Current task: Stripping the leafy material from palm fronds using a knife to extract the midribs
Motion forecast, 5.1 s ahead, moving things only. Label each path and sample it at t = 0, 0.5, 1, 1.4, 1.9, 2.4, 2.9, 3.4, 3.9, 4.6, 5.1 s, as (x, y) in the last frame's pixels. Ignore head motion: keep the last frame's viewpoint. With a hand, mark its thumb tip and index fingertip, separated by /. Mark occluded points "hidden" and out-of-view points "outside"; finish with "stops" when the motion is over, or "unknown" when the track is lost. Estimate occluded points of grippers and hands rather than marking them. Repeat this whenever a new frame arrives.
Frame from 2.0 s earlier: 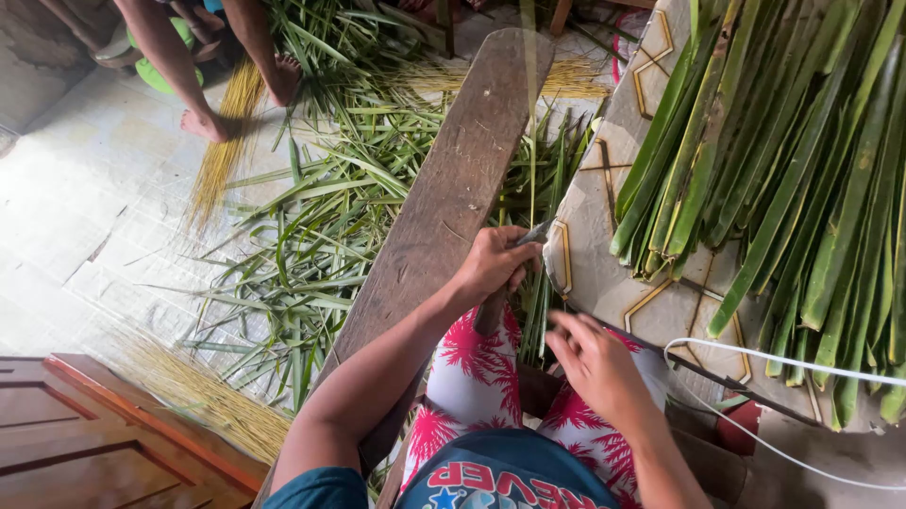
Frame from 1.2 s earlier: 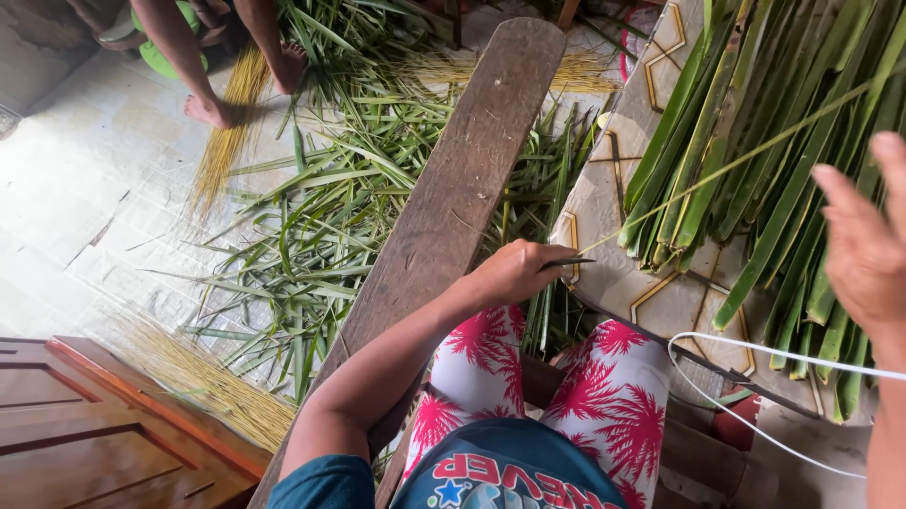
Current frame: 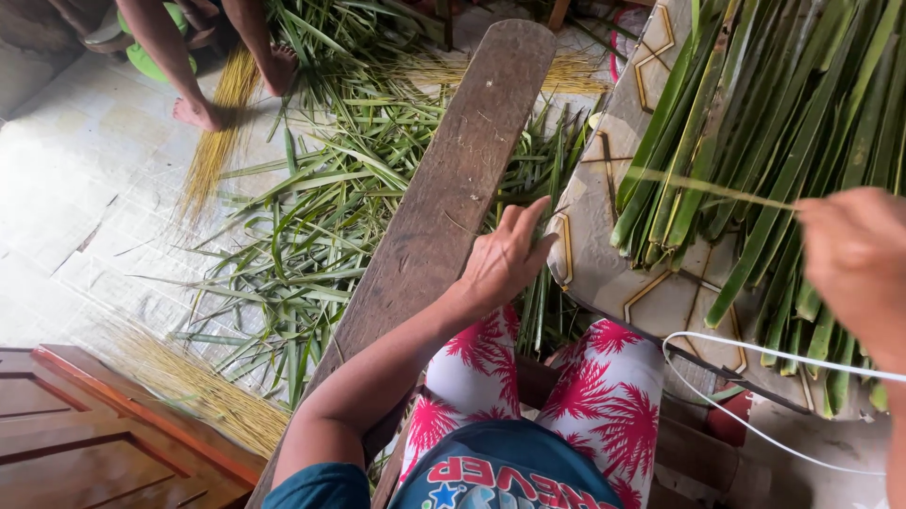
knife with dark wooden handle: (526, 257) (514, 247) (505, 281) (509, 274) (520, 286) (510, 273) (492, 249) (464, 233) (504, 269) (481, 234) (475, 236)
thin yellow-green palm midrib: (757, 199) (706, 243) (654, 288) (610, 325) (571, 279) (555, 258) stops
left hand: (550, 242)/(545, 199) (522, 244)/(530, 234) (522, 251)/(530, 252) (525, 245)/(533, 245) (542, 260)/(554, 250) (533, 249)/(545, 240) (510, 216)/(520, 204) (481, 195)/(489, 180) (529, 243)/(540, 233) (500, 205)/(507, 195) (494, 201)/(496, 179)

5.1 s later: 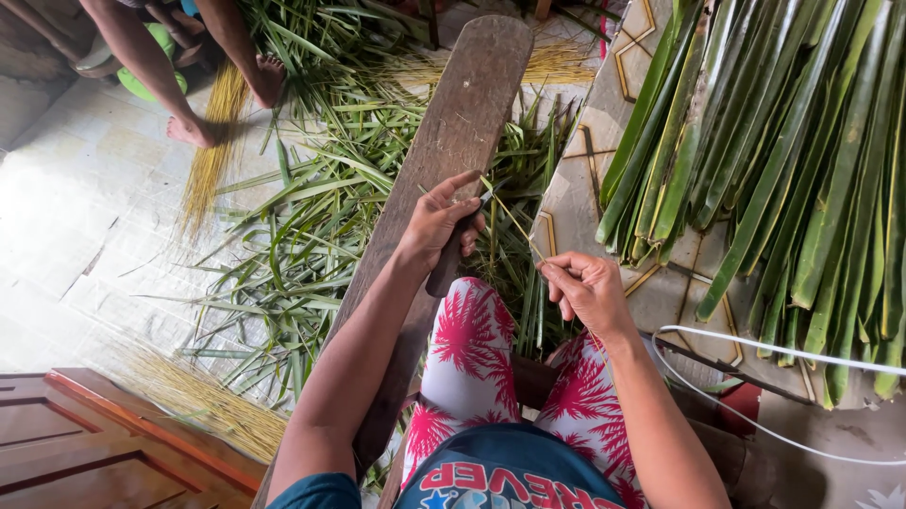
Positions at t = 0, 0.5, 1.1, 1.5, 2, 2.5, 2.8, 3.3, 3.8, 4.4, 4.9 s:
knife with dark wooden handle: (459, 236) (438, 222) (483, 255) (485, 262) (451, 233) (473, 257) (473, 258) (447, 237) (475, 258) (425, 228) (441, 236)
left hand: (475, 199)/(477, 176) (444, 182)/(450, 167) (503, 226)/(507, 189) (509, 234)/(521, 227) (467, 195)/(476, 183) (496, 223)/(511, 211) (497, 222)/(511, 208) (465, 196)/(477, 180) (497, 219)/(507, 208) (437, 183)/(440, 163) (473, 226)/(465, 188)

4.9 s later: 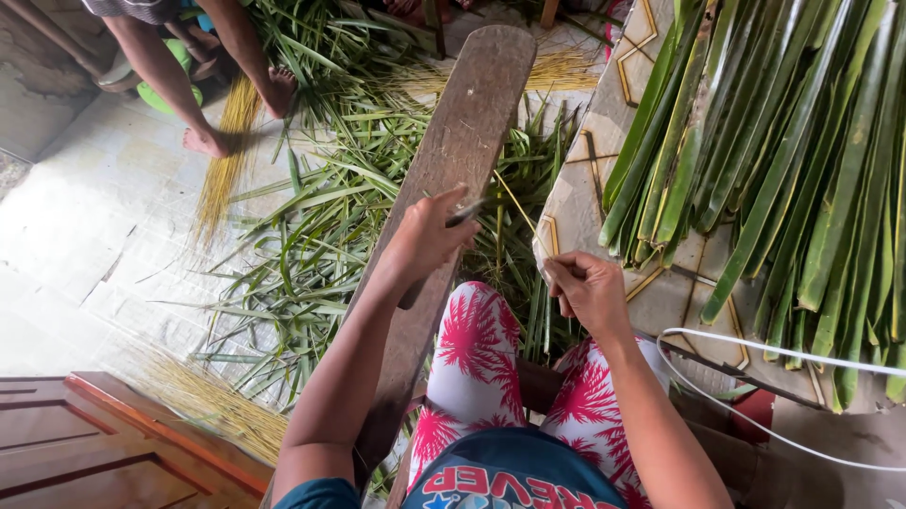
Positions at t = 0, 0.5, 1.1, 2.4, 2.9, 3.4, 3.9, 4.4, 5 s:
knife with dark wooden handle: (442, 240) (462, 265) hidden (202, 329) (483, 262) (499, 266) stops
thin yellow-green palm midrib: (545, 249) (525, 258) hidden hidden hidden hidden hidden hidden hidden
long green palm leaflet: (781, 153) (781, 153) (781, 153) (781, 153) (781, 153) (781, 153) (781, 153) (781, 184) (827, 165)
left hand: (473, 230)/(465, 194) (508, 245)/(515, 243) (4, 197)/(21, 201) (202, 304)/(214, 309) (506, 238)/(520, 207) (514, 243)/(518, 247) (520, 245)/(525, 251) stops
right hand: (549, 267)/(546, 267) (540, 280)/(539, 271) (548, 285)/(544, 281) (543, 286)/(537, 281) (535, 403)/(525, 396) (792, 414)/(783, 393) (732, 305)/(757, 286) (709, 297)/(759, 269) (803, 276)/(805, 247)

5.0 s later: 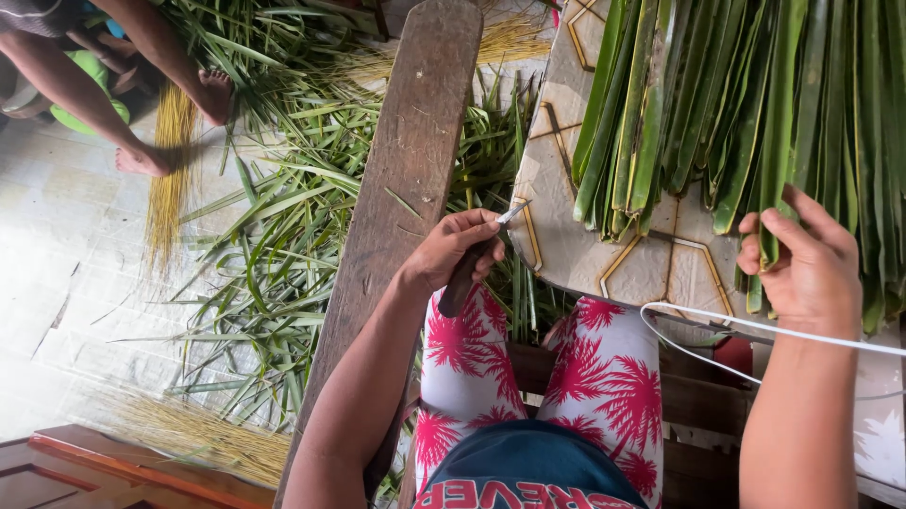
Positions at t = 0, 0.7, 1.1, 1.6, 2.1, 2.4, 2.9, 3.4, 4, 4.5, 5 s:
knife with dark wooden handle: (474, 254) (503, 195) (481, 195) (481, 199) (483, 201) (485, 203) (484, 205) (485, 204) stops
long green palm leaflet: (781, 99) (470, 92) (480, 107) (481, 106) (484, 109) (485, 108) (484, 110) (482, 109) (493, 107) stops
narrow olive-green palm leaflet: hidden hidden hidden (757, 52) (788, 53) (832, 80) (803, 103) (803, 83) stops
bunch of green palm leaflets: (814, 141) (814, 141) (814, 141) (814, 141) (814, 141) (814, 141) (814, 141) (812, 128) (812, 121) (821, 120) (823, 120)
left hand: (491, 226)/(497, 228) (522, 165)/(522, 154) (493, 167)/(500, 169) (490, 171)/(497, 170) (496, 173)/(505, 167) (498, 176)/(506, 169) (498, 178)/(506, 174) (497, 175)/(505, 169) (502, 178)/(513, 173) stops
right hand: (770, 212)/(770, 182) (573, 222)/(556, 200) (711, 152)/(703, 142) (712, 187)/(710, 148) (801, 167)/(802, 140) (858, 200)/(864, 160) (832, 256)/(837, 222) (705, 157)/(703, 138) (712, 136)/(733, 119) (755, 134)/(756, 109) (743, 124)/(755, 130)

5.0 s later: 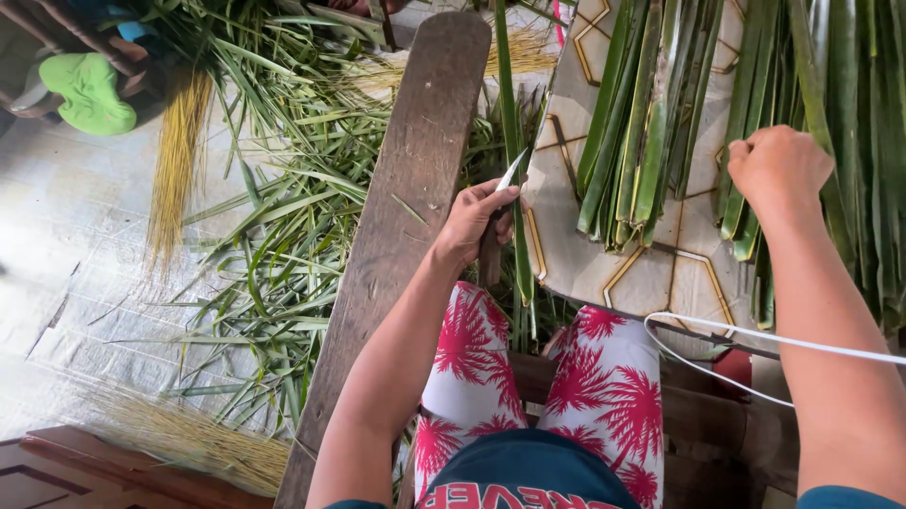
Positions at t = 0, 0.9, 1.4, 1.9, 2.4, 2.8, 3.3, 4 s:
long green palm leaflet: (510, 120) (512, 117) (521, 121) (523, 120) (533, 125) (529, 129) (514, 119) (475, 80)
left hand: (512, 191)/(522, 184) (513, 191)/(524, 184) (518, 194)/(529, 187) (522, 193)/(528, 181) (530, 197)/(536, 182) (528, 197)/(536, 181) (521, 190)/(527, 171) (492, 182)/(500, 166)
right hand: (741, 147)/(753, 153) (721, 124)/(728, 114) (713, 127)/(722, 109) outside/(905, 281) (674, 508)/(642, 485) (562, 304)/(579, 287) (515, 252)/(544, 240) (515, 191)/(530, 211)

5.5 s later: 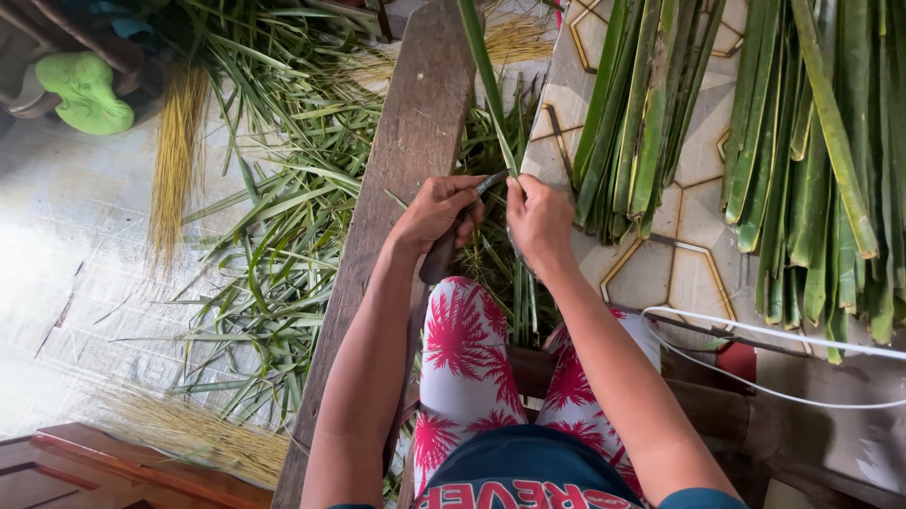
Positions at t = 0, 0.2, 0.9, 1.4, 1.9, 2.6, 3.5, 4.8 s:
knife with dark wooden handle: (459, 219) (457, 221) (456, 226) (455, 222) (449, 222) (428, 205) stops
long green palm leaflet: (486, 71) (440, 73) (392, 84) (387, 82) (391, 89) (411, 124) (478, 199) (543, 290)
left hand: (472, 196)/(482, 180) (470, 197)/(481, 181) (473, 189)/(480, 178) (468, 181)/(474, 174) (467, 184)/(474, 179) (435, 166)/(442, 160) (437, 167)/(447, 158) (432, 165)/(435, 158)
right hand: (508, 182)/(514, 203) (509, 193)/(511, 204) (501, 201)/(499, 189) (506, 203)/(501, 189) (508, 223)/(507, 207) (521, 278)/(522, 264) (614, 403)/(612, 387) unknown

